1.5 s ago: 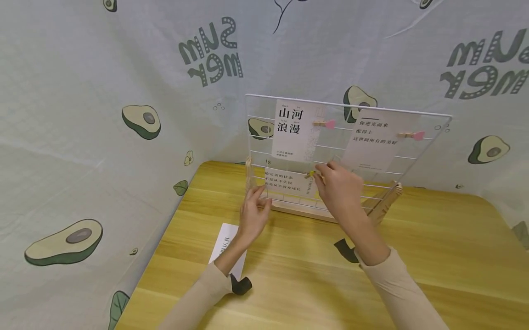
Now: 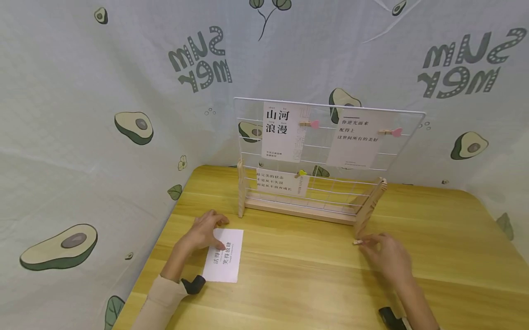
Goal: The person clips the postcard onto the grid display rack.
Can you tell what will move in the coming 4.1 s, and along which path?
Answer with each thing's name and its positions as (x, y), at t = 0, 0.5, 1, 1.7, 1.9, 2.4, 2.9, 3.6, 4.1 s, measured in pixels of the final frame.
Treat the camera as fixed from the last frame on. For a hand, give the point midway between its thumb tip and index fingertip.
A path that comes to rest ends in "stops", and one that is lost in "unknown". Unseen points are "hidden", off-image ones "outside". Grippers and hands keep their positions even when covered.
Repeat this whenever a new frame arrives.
white postcard with two lines of Chinese text: (223, 255) (235, 257) (242, 254) (248, 247) (250, 245) (254, 241) (259, 236) stops
left hand: (236, 238) (241, 242) (248, 236) (247, 223) (250, 222) (257, 224) (258, 226) (255, 228) (252, 228)
right hand: (373, 246) (370, 249) (363, 245) stops

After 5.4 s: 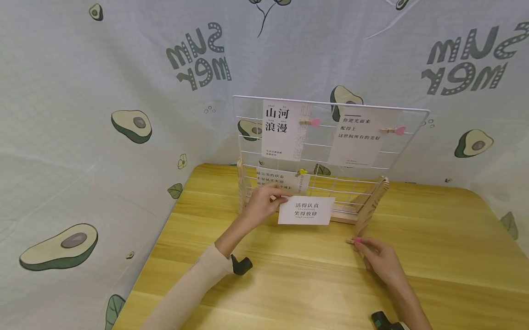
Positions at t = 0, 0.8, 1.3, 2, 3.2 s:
white postcard with two lines of Chinese text: (306, 210) (331, 193) (333, 188) stops
small wooden clip with pink decoration: (354, 241) (354, 241) (354, 241) (366, 223) (362, 181)
left hand: (299, 199) (326, 181) (329, 178) (327, 176) (331, 178)
right hand: (366, 242) (366, 242) (365, 242) (381, 228) (378, 185)

